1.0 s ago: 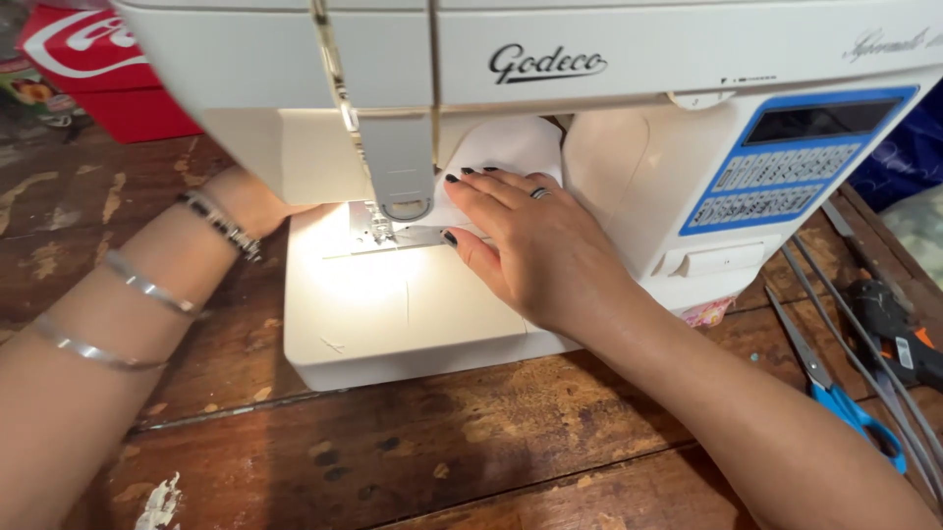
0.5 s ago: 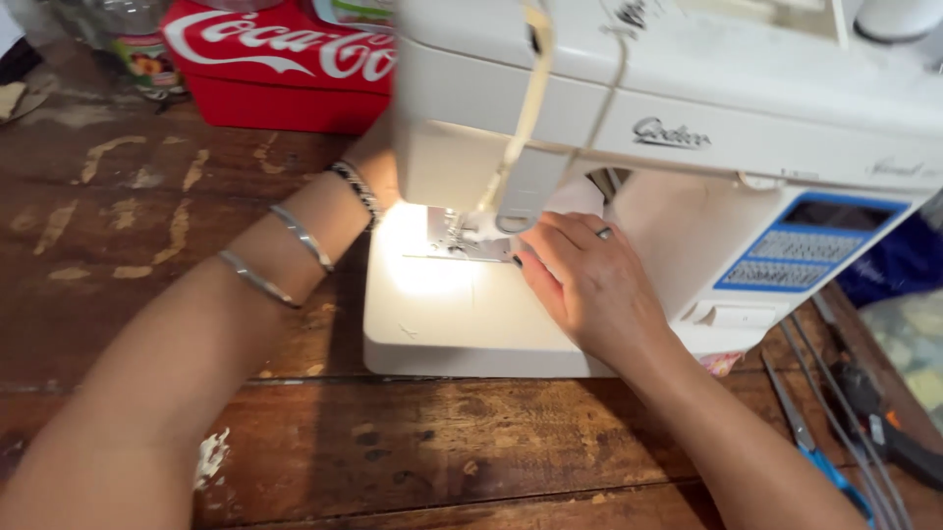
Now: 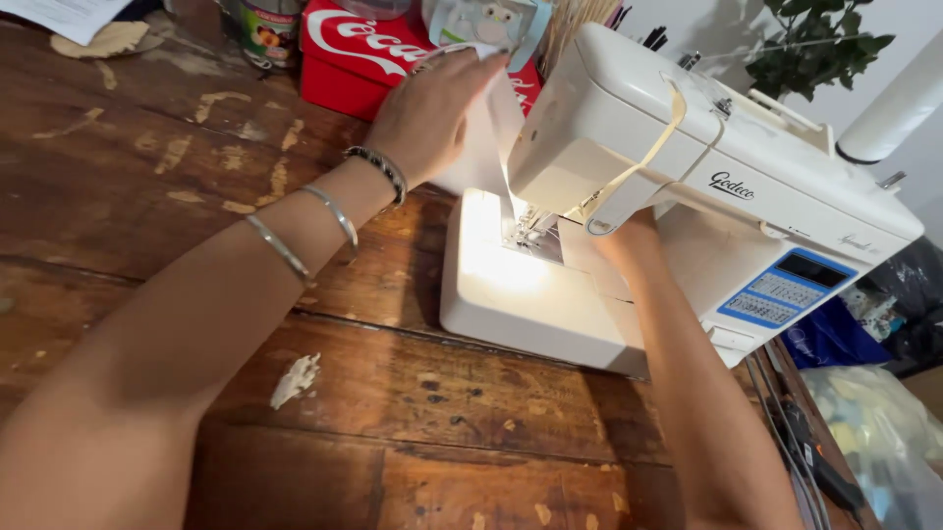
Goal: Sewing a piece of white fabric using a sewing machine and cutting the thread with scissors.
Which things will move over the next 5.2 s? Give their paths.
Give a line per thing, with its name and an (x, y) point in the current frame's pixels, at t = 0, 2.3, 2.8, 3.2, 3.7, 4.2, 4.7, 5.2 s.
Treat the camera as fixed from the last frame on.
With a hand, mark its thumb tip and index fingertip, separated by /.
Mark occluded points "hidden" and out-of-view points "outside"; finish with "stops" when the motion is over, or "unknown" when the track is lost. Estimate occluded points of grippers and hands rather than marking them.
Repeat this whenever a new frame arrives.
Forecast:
white fabric piece: (483, 125) hidden hidden hidden (397, 208) (121, 264) (68, 276) (57, 278)
blue-handled scissors: (757, 452) (757, 452) (757, 452) (757, 452) (757, 452) (747, 452) (755, 473) (567, 450)
right hand: (597, 201)/(586, 201) (912, 206)/(870, 204) (853, 232)/(878, 205) (891, 333)/(882, 316) (801, 497)/(786, 468) (788, 508)/(771, 465) (780, 521)/(780, 489) (554, 523)/(534, 487)

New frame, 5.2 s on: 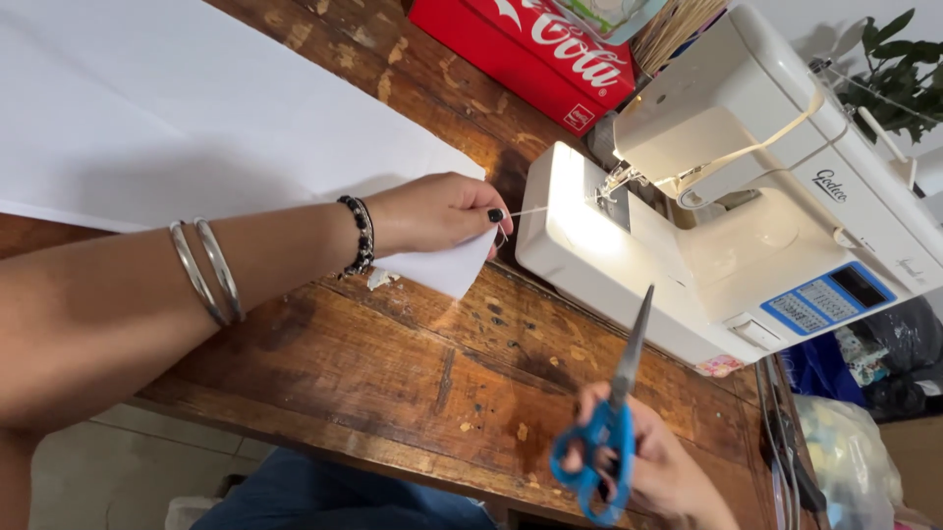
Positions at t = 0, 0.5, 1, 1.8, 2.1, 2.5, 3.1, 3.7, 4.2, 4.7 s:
white fabric piece: (192, 125) (187, 108) (187, 100) (189, 116) (178, 118) (185, 118) (228, 125) (460, 237) (449, 231) (443, 230)
blue-handled scissors: (616, 400) (536, 272) (540, 281) (519, 287) (516, 289) (515, 291) (746, 296) (776, 492) (762, 468) (768, 454)
left hand: (499, 212)/(507, 239) (473, 221)/(480, 238) (483, 222)/(489, 216) (505, 219)/(505, 227) (506, 219)/(503, 230) (500, 217)/(497, 231) (503, 199)/(501, 200) (437, 384)/(440, 375) (423, 390)/(440, 376) (419, 393)/(430, 377)
right hand: (595, 458)/(577, 426) (536, 307)/(511, 299) (543, 315)/(510, 304) (514, 329)/(508, 293) (512, 331)/(507, 298) (516, 337)/(504, 313) (693, 312)/(728, 271) (766, 529)/(781, 519) (757, 499)/(776, 504) (760, 480)/(759, 483)

